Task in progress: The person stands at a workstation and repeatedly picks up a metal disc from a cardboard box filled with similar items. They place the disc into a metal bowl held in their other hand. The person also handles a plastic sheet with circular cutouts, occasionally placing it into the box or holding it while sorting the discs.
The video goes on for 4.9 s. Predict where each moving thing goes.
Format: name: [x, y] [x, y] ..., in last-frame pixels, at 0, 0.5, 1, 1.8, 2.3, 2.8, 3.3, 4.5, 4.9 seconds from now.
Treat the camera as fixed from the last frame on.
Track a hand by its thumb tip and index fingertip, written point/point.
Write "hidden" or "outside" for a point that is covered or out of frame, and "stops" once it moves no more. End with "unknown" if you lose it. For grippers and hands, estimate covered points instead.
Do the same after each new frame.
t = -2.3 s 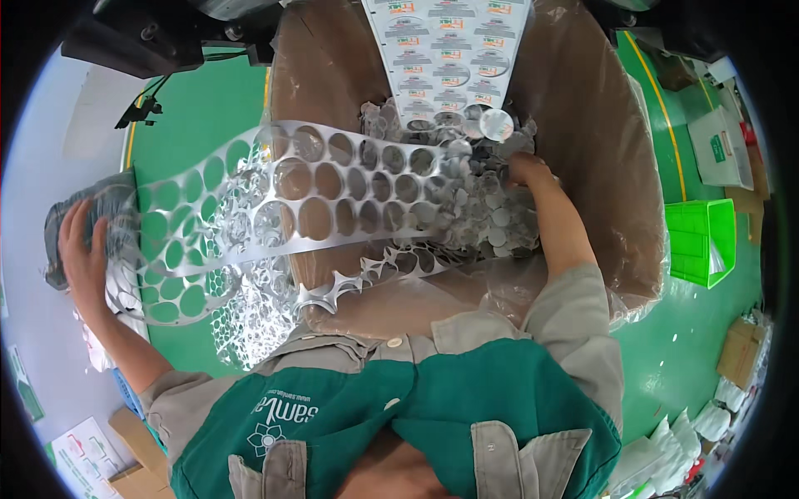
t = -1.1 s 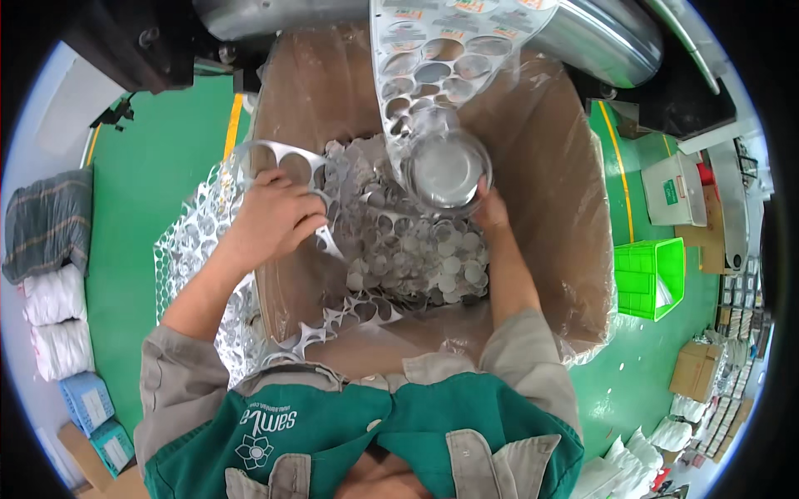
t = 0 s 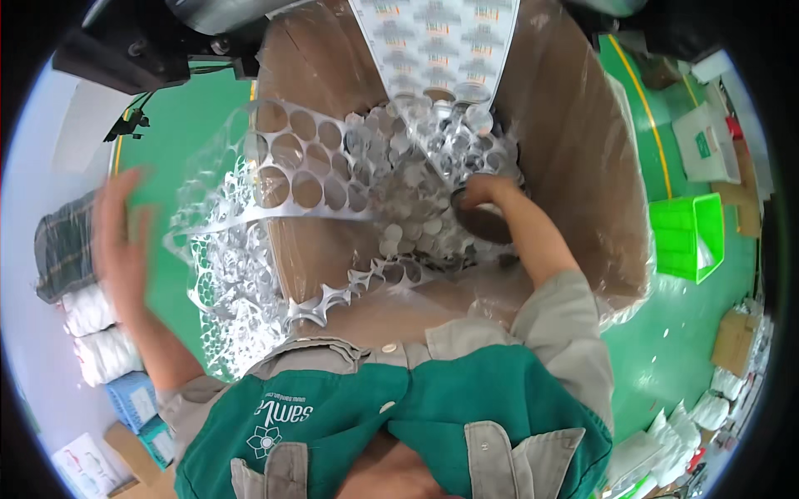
stainless steel bowl: [484, 216] [485, 175] [393, 122] [413, 133] [479, 198] [427, 172] [443, 165] hidden [411, 162]
foil strip with circular cutouts: [297, 165] [318, 163] [261, 170] [303, 197] [332, 195] [242, 205] [327, 212] [260, 180] [295, 163]
left hand: [154, 218]/[145, 183] [314, 217]/[318, 186] [266, 166]/[274, 144] [314, 250]/[330, 209] [340, 225]/[339, 212] [108, 189]/[133, 138] [305, 228]/[307, 178] [56, 234]/[56, 206] [315, 209]/[316, 170]
right hand: [466, 209]/[472, 197] [479, 154]/[487, 146] [516, 74]/[464, 53] [491, 99]/[451, 70] [461, 202]/[461, 188] [436, 153]/[444, 140] [450, 151]/[441, 131] [466, 163]/[476, 147] [467, 127]/[436, 107]

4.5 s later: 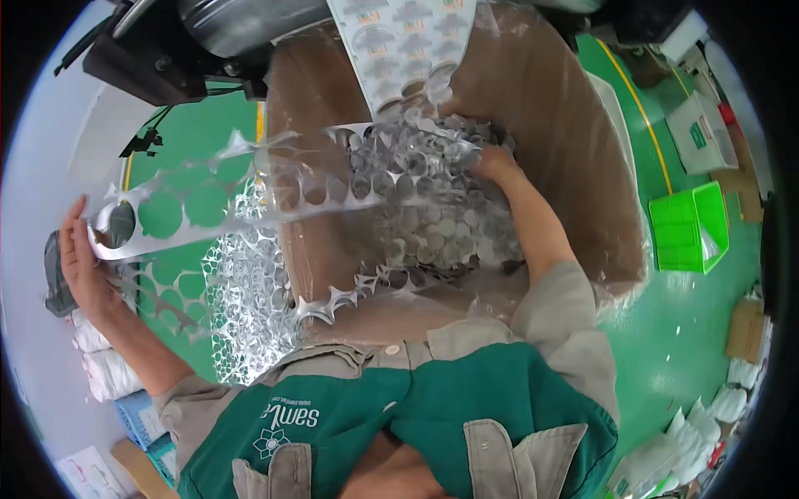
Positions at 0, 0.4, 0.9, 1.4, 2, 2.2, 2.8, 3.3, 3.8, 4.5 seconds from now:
stainless steel bowl: hidden [410, 168] [487, 230] [384, 173] [404, 125] [457, 157] [446, 170] [455, 195] [451, 190] [486, 220]
foil strip with circular cutouts: [275, 187] [306, 172] [334, 182] [258, 184] [349, 258] [356, 237] [355, 247] [355, 250] [357, 247] [369, 246]
left hand: [86, 223]/[87, 199] [325, 214]/[325, 178] [327, 224]/[331, 202] [100, 211]/[101, 182] [327, 228]/[327, 200] [343, 226]/[347, 197] [337, 224]/[330, 208] [342, 219]/[328, 213] [342, 218]/[331, 207] [350, 227]/[341, 211]
right hand: [468, 173]/[478, 157] [457, 132]/[431, 118] [472, 228]/[478, 217] [437, 122]/[417, 130] [484, 95]/[450, 71] [496, 151]/[500, 152] [437, 173]/[442, 152] [445, 201]/[447, 179] [435, 190]/[441, 172] [471, 212]/[478, 200]

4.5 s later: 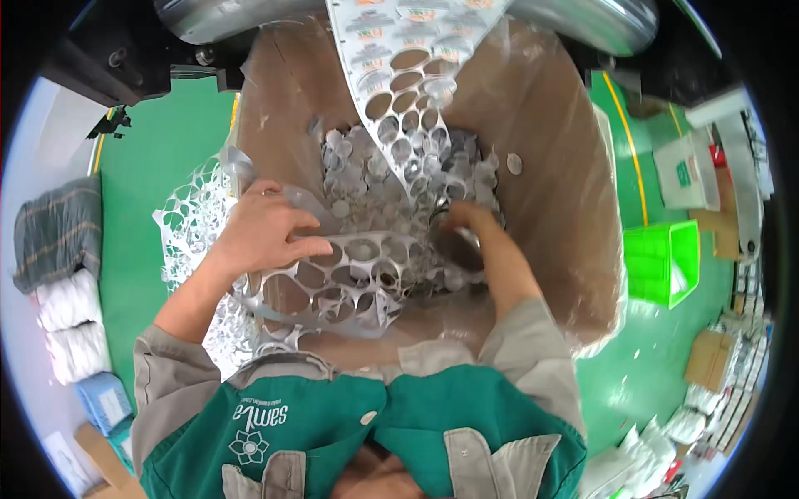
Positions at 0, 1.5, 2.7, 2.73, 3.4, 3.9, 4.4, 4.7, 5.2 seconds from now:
stainless steel bowl: [458, 240] [446, 166] [451, 198] [469, 228] [450, 122] [428, 139] [452, 207] [457, 225] [430, 120]
foil strip with circular cutouts: [337, 274] [343, 186] [334, 216] [341, 215] [341, 216] [317, 224] [188, 190] [255, 209] [296, 177]
left hand: [319, 253]/[310, 232] [301, 232]/[301, 217] [310, 241]/[313, 219] [311, 241]/[314, 219] [319, 238]/[319, 218] [297, 215]/[304, 184] [34, 324]/[29, 312] [206, 241]/[196, 186] [304, 240]/[307, 209]
right hand: [444, 230]/[452, 217] [467, 160]/[475, 160] [454, 182]/[465, 177] [455, 200]/[466, 193] [488, 132]/[479, 130] [501, 123]/[478, 94] [448, 212]/[454, 194] [435, 220]/[444, 200] [476, 125]/[462, 133]

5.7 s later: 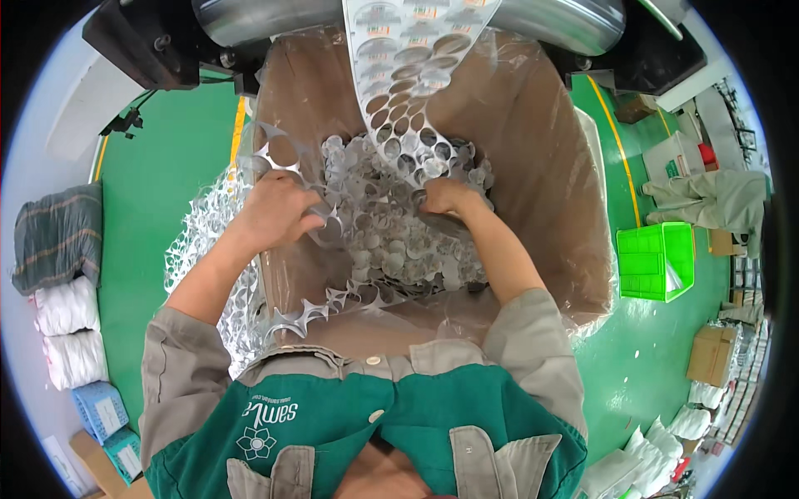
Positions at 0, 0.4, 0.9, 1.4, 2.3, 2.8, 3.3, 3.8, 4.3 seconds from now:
stainless steel bowl: [446, 215] [431, 204] [434, 119] [431, 164] [469, 228] [454, 195] [397, 124] [487, 122] [561, 129]
foil strip with circular cutouts: [306, 193] [306, 191] [316, 192] [311, 196] [299, 207] [314, 204] [305, 218] [272, 211] [299, 192]
left hand: [314, 225]/[311, 205] [318, 223]/[311, 205] [324, 229]/[319, 209] [313, 209]/[313, 200] [288, 234]/[299, 190] [313, 236]/[317, 213] [280, 205]/[287, 176] [58, 260]/[52, 240] [316, 226]/[318, 207]
right hand: [424, 210]/[433, 200] [421, 205]/[428, 189] [484, 124]/[466, 122] [439, 146]/[434, 128] [451, 218]/[457, 204] [455, 171]/[468, 168] [472, 95]/[445, 90] [457, 219]/[462, 210] [559, 119]/[526, 96]

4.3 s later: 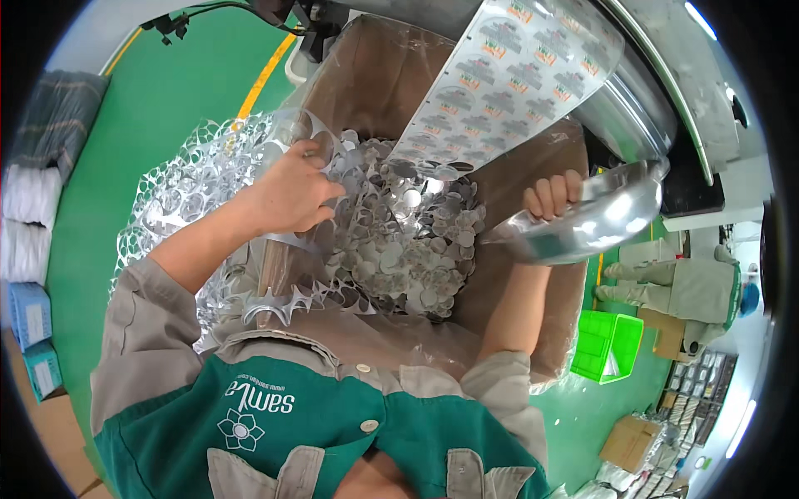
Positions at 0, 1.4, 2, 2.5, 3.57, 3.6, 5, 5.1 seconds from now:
stainless steel bowl: [582, 215] [430, 205] [440, 264] [403, 201] [467, 169] [455, 201] [426, 244] [435, 235]
foil strip with circular cutouts: [322, 175] [319, 173] [322, 185] [216, 179] [290, 171] [286, 171] [340, 165] [342, 163]
left hand: [327, 215]/[334, 196] [334, 212]/[333, 197] [341, 205]/[341, 194] unknown
right hand: [583, 205]/[566, 176] [451, 205]/[457, 192] [432, 256]/[441, 243] [437, 190]/[437, 178] [492, 196]/[490, 181] [479, 204]/[481, 191] [417, 244]/[427, 229] [424, 226]/[435, 213]

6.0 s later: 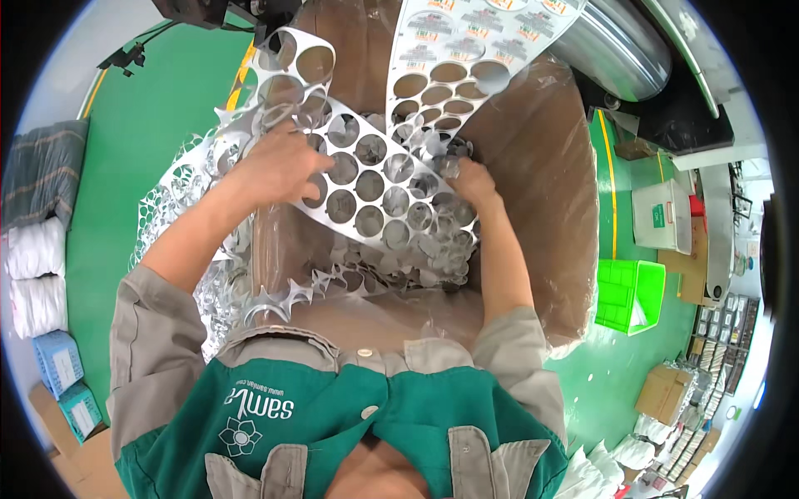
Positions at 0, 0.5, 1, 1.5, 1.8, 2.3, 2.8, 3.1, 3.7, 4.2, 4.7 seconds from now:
stainless steel bowl: [449, 172] [457, 190] [444, 199] [439, 205] [415, 173] [443, 251] [471, 104] [455, 253] [406, 186] [450, 212] [447, 212]
foil strip with circular cutouts: [350, 168] [313, 126] [314, 117] [311, 122] [299, 122] [307, 125] [310, 117] [309, 119] [183, 167] [257, 197] [291, 195]
left hand: [309, 194]/[325, 165] [323, 188]/[333, 159] [322, 189]/[332, 162] [322, 190]/[329, 161] [319, 190]/[322, 165] [316, 195]/[328, 168] [322, 197]/[328, 176] [323, 181]/[330, 169] unknown
right hand: [445, 179]/[461, 163] [447, 185]/[468, 170] [437, 200]/[453, 182] [431, 203]/[445, 187] [452, 160]/[444, 139] [431, 235]/[437, 218] [518, 142]/[501, 131] [444, 240]/[450, 229] [420, 162]/[430, 168] [442, 203]/[450, 187] [435, 215]/[442, 198]

